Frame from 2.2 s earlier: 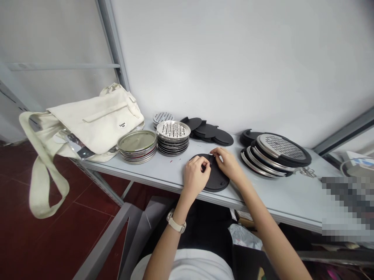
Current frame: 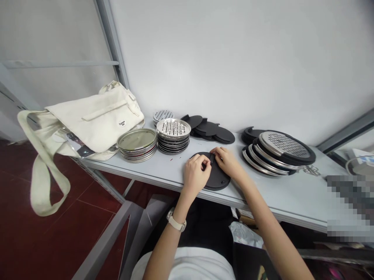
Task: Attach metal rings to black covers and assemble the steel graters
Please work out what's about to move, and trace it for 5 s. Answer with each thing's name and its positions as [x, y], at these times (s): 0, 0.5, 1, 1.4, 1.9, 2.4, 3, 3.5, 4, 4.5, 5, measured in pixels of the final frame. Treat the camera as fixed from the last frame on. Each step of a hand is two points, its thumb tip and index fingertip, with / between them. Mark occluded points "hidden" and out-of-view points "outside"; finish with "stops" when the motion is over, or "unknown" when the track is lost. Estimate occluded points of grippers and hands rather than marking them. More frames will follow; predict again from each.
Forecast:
left hand: [208, 163]/[210, 165] [207, 164]/[210, 165] [207, 164]/[210, 165] [207, 164]/[209, 166] [208, 163]/[209, 166] [208, 163]/[210, 165] [208, 163]/[210, 165] [208, 163]/[210, 165] [208, 163]/[210, 165] [207, 163]/[210, 165] [207, 163]/[208, 157]

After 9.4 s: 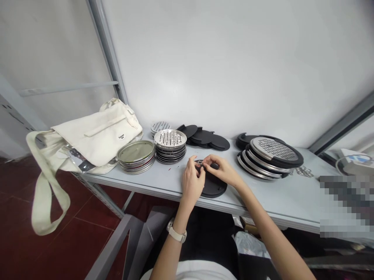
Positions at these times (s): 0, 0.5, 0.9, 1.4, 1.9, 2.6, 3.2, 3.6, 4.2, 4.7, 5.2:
small metal ring: [200, 164] [202, 164] [210, 161] [213, 158] [208, 156] [209, 158] stops
left hand: [201, 168]/[199, 159] [200, 166]/[204, 169] [196, 165]/[200, 166] [203, 170]/[199, 163] [205, 155]/[208, 156] [208, 157]/[210, 158] [210, 158]/[211, 160] [210, 158]/[211, 160] [211, 157]/[215, 158] [210, 158]/[214, 158] [203, 156]/[209, 155]
right hand: [204, 164]/[204, 165] [206, 165]/[207, 167] [214, 160]/[213, 162] [216, 156]/[215, 159] [211, 155]/[209, 157] [212, 158]/[210, 160] stops

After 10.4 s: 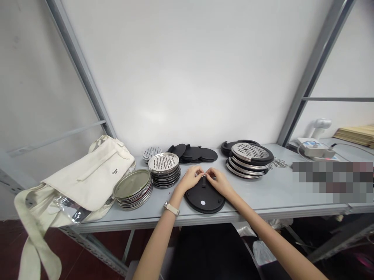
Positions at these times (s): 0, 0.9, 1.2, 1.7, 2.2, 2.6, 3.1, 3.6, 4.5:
black round cover: [205, 194] [204, 194] [205, 194] [204, 195] [204, 194] [205, 195] [206, 197] [204, 195] [200, 183]
small metal ring: [205, 175] [204, 175] [204, 175] [204, 174] [205, 175] [204, 175] [203, 177] [200, 174] [195, 167]
left hand: [204, 173]/[205, 175] [203, 173]/[204, 176] [203, 173]/[204, 176] [203, 173]/[204, 176] [204, 174]/[205, 176] [202, 174]/[204, 178] [202, 176]/[203, 178] [198, 173]/[200, 175] [190, 171]/[196, 172]
right hand: [206, 174]/[206, 177] [206, 175]/[207, 178] [206, 175]/[207, 178] [206, 174]/[208, 178] [206, 175]/[208, 179] [205, 176]/[207, 180] [205, 176]/[205, 178] [204, 175]/[202, 177] [196, 165]/[196, 169]

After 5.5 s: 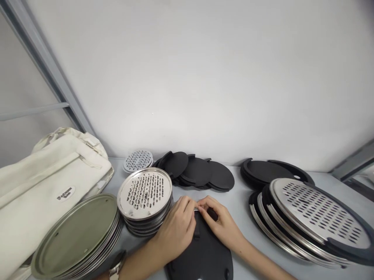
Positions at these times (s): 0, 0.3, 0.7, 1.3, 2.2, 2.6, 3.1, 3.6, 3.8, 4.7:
right hand: [200, 206]/[196, 208] [200, 207]/[194, 210] [201, 208]/[195, 210] [202, 207]/[197, 211] [202, 206]/[199, 212] [202, 207]/[199, 213] [202, 209]/[199, 213] [202, 210]/[200, 214] stops

